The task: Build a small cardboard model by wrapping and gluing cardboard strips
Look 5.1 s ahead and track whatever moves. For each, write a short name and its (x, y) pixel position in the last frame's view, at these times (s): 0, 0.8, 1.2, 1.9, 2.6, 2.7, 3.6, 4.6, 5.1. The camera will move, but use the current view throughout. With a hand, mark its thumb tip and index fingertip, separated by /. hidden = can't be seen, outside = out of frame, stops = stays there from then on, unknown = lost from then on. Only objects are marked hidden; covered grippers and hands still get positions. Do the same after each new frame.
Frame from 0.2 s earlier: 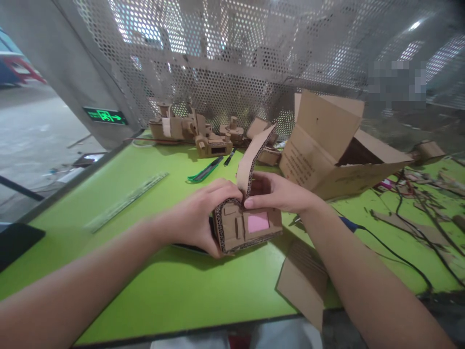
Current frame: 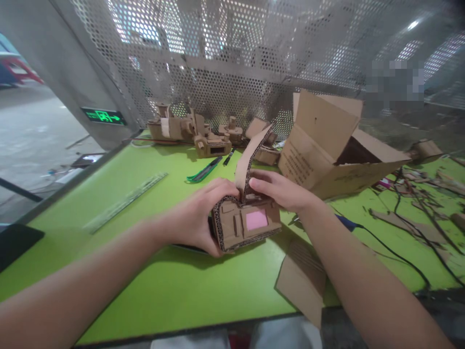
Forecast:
cardboard camera model with pink screen: (249, 219) (235, 197) (241, 216) (251, 226) (251, 222) (251, 221) (247, 216) (242, 212) (251, 235)
long bent corrugated cardboard strip: (240, 186) (218, 170) (231, 181) (234, 189) (239, 185) (238, 185) (232, 180) (230, 175) (244, 190)
left hand: (226, 247)/(240, 202) (221, 228)/(218, 179) (224, 248)/(230, 200) (232, 244)/(236, 215) (234, 247)/(235, 202) (234, 248)/(235, 203) (232, 254)/(232, 198) (223, 249)/(227, 191) (225, 284)/(239, 210)
right hand: (244, 184)/(235, 176) (259, 166)/(246, 156) (269, 156)/(264, 135) (272, 161)/(258, 137) (266, 186)/(249, 175) (265, 185)/(248, 173) (270, 153)/(248, 177) (272, 158)/(268, 131) (284, 150)/(304, 113)

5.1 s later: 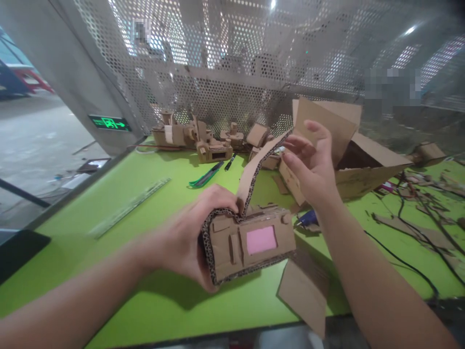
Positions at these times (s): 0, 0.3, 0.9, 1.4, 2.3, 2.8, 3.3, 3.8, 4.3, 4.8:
cardboard camera model with pink screen: (252, 240) (250, 239) (239, 215) (235, 208) (235, 206) (236, 207) (238, 206) (238, 201) (263, 189) (258, 207)
long bent corrugated cardboard strip: (245, 196) (246, 193) (236, 189) (230, 185) (227, 174) (228, 174) (228, 173) (224, 173) (200, 181) (199, 170)
left hand: (226, 291)/(241, 216) (228, 284)/(245, 219) (219, 244)/(226, 194) (216, 235)/(222, 189) (217, 233)/(222, 188) (218, 234)/(222, 189) (222, 238)/(223, 189) (217, 230)/(218, 182) (209, 209)/(206, 171) (205, 198)/(197, 159)
right hand: (284, 156)/(303, 120) (274, 171)/(267, 153) (269, 193)/(256, 184) (256, 208)/(250, 177) (244, 196)/(243, 172) (241, 201)/(238, 186) (243, 204)/(242, 180) (244, 199)/(241, 178) (267, 188)/(263, 164) (261, 198)/(261, 177)

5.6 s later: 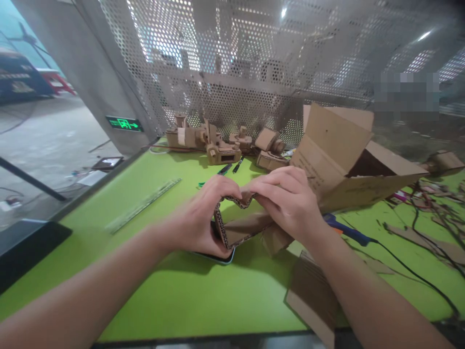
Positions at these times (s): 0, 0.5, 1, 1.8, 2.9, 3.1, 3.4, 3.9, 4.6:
long bent corrugated cardboard strip: (243, 201) (245, 198) (246, 195) (247, 191) (243, 192) stops
left hand: (231, 242)/(244, 204) (235, 245)/(245, 204) (234, 236)/(247, 201) (233, 231)/(247, 200) (231, 232)/(245, 194) (232, 232)/(245, 194) (233, 231)/(244, 194) (238, 209)/(245, 192) (241, 197)/(238, 188)

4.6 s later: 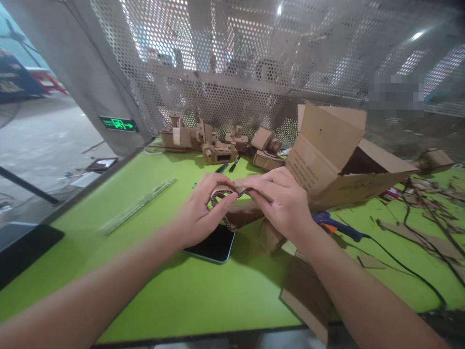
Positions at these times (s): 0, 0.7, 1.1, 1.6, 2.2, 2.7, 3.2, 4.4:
cardboard camera model with pink screen: (272, 238) (272, 238) (272, 238) (272, 238) (278, 225) (264, 231) (264, 231) (268, 238)
long bent corrugated cardboard strip: (238, 190) (236, 189) (237, 190) (235, 195) (234, 178) (230, 171) stops
left hand: (236, 196)/(234, 188) (241, 197)/(237, 183) (244, 201)/(241, 184) (246, 202)/(243, 191) (236, 189)/(231, 177) (230, 187)/(224, 172) (230, 188)/(224, 172) (227, 189)/(224, 170)
right hand: (252, 191)/(241, 187) (249, 193)/(241, 189) (248, 195)/(238, 191) (246, 199)/(236, 197) (286, 240)/(267, 209) (269, 231)/(255, 208) (269, 237)/(256, 206) (265, 193)/(261, 179)

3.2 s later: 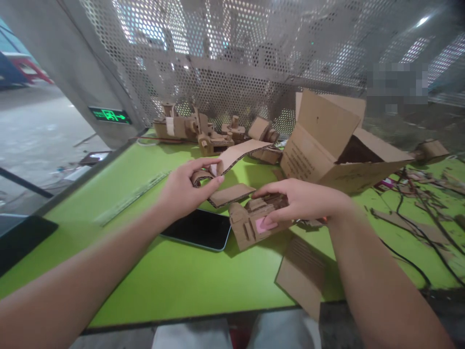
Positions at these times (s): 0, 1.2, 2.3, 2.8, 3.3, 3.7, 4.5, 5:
long bent corrugated cardboard strip: (226, 161) (224, 161) (233, 182) stops
left hand: (225, 179)/(219, 163) (222, 179)/(219, 161) (230, 196)/(231, 178) stops
right hand: (264, 225)/(252, 197) (260, 183)/(257, 170) (258, 185)/(254, 170) (255, 185)/(250, 172) (250, 184)/(245, 171) (250, 185)/(242, 170) (254, 182)/(238, 170) (255, 184)/(240, 169)

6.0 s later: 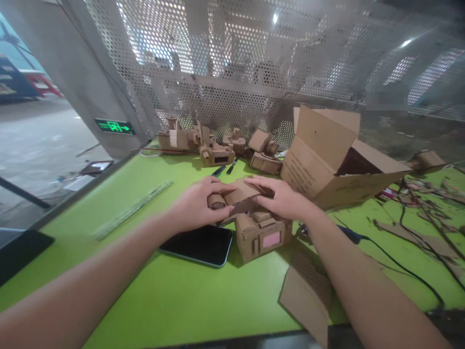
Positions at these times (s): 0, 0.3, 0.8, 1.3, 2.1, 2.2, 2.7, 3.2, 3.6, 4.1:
cardboard camera model with pink screen: (263, 235) (263, 235) (263, 235) (263, 235) (263, 235) (263, 235) (264, 234) (244, 216) (237, 210) (239, 198)
long bent corrugated cardboard strip: (235, 194) (235, 189) (230, 172) (231, 179) (232, 196) (233, 197) (230, 191) (228, 185) (226, 181) (225, 173)
left hand: (234, 209)/(234, 191) (234, 205)/(235, 186) (224, 193)/(224, 173) (227, 200)/(230, 176) (230, 209)/(231, 191) (229, 210)/(232, 193) (229, 205)/(228, 188) (228, 201)/(226, 185) (224, 197)/(224, 180) (222, 191)/(220, 176)
right hand: (256, 199)/(244, 180) (259, 192)/(249, 173) (263, 180)/(258, 162) (261, 181)/(249, 166) (255, 197)/(250, 185) (254, 200)/(252, 190) (284, 252)/(263, 212) (264, 222)/(250, 199) (256, 209)/(247, 192) (260, 199)/(254, 184)

